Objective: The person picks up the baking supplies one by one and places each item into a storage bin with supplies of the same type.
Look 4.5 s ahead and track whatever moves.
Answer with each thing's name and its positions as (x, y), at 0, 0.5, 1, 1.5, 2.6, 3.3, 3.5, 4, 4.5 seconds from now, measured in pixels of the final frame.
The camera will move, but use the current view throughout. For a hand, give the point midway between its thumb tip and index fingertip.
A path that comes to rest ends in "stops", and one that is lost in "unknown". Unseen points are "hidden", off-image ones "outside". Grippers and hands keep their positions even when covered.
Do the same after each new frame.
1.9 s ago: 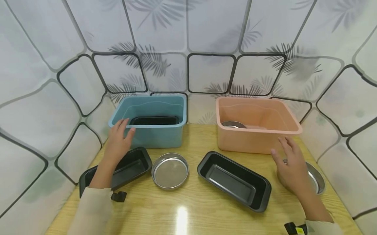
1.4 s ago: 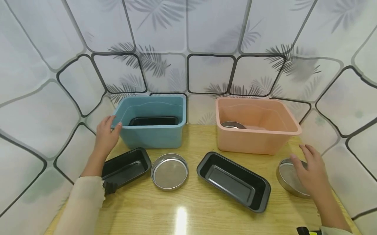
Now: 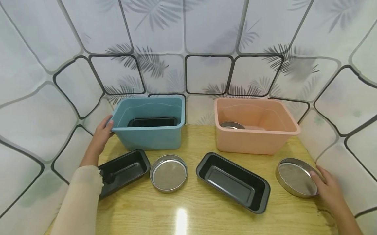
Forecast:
round steel sieve: (299, 178) (299, 177) (298, 177) (299, 174) (307, 161) (310, 147) (306, 141) (286, 125) (270, 114)
right hand: (315, 167) (314, 170) (314, 171) (315, 169) (326, 162) (329, 147) (325, 141) (306, 122) (286, 110)

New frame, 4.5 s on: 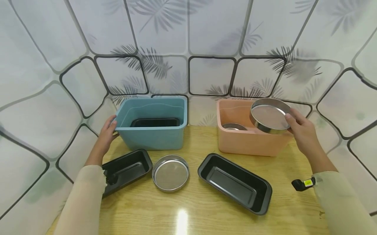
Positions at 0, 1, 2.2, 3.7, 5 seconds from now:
round steel sieve: (272, 116) (245, 113) (239, 124) stops
right hand: (288, 112) (253, 110) (240, 120) (243, 110) (221, 149)

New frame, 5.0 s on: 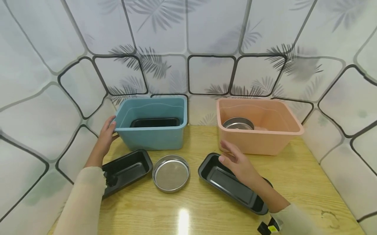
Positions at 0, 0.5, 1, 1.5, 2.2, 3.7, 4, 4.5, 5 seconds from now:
round steel sieve: (171, 174) (171, 174) (171, 174) (171, 174) (171, 174) (168, 174) (170, 173) (173, 172) (187, 162)
right hand: (221, 149) (207, 169) (195, 183) (188, 181) (183, 171) (178, 171) (179, 171) (182, 172) (199, 162)

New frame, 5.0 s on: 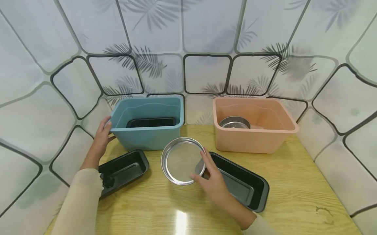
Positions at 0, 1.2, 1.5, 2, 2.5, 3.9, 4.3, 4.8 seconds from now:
round steel sieve: (183, 161) (235, 114) (239, 109) (238, 107) (237, 112) (232, 120) stops
right hand: (196, 161) (246, 114) (250, 108) (247, 103) (245, 106) (242, 111) (251, 108) (277, 109)

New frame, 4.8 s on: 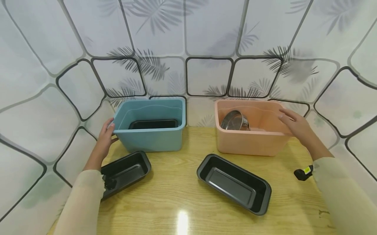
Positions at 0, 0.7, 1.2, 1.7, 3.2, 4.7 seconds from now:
left hand: (113, 120) (113, 120) (111, 118) (113, 120) (201, 156) (207, 160)
right hand: (279, 112) (294, 122) (294, 124) stops

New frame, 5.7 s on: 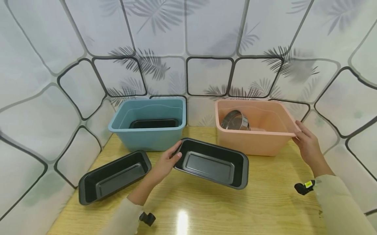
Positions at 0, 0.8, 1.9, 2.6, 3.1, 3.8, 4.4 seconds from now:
black loaf pan: (211, 163) (174, 123) (152, 113) (152, 115) (153, 117) (154, 119) (152, 121)
left hand: (182, 146) (142, 116) (124, 105) (130, 105) (134, 106) (136, 109) (132, 108)

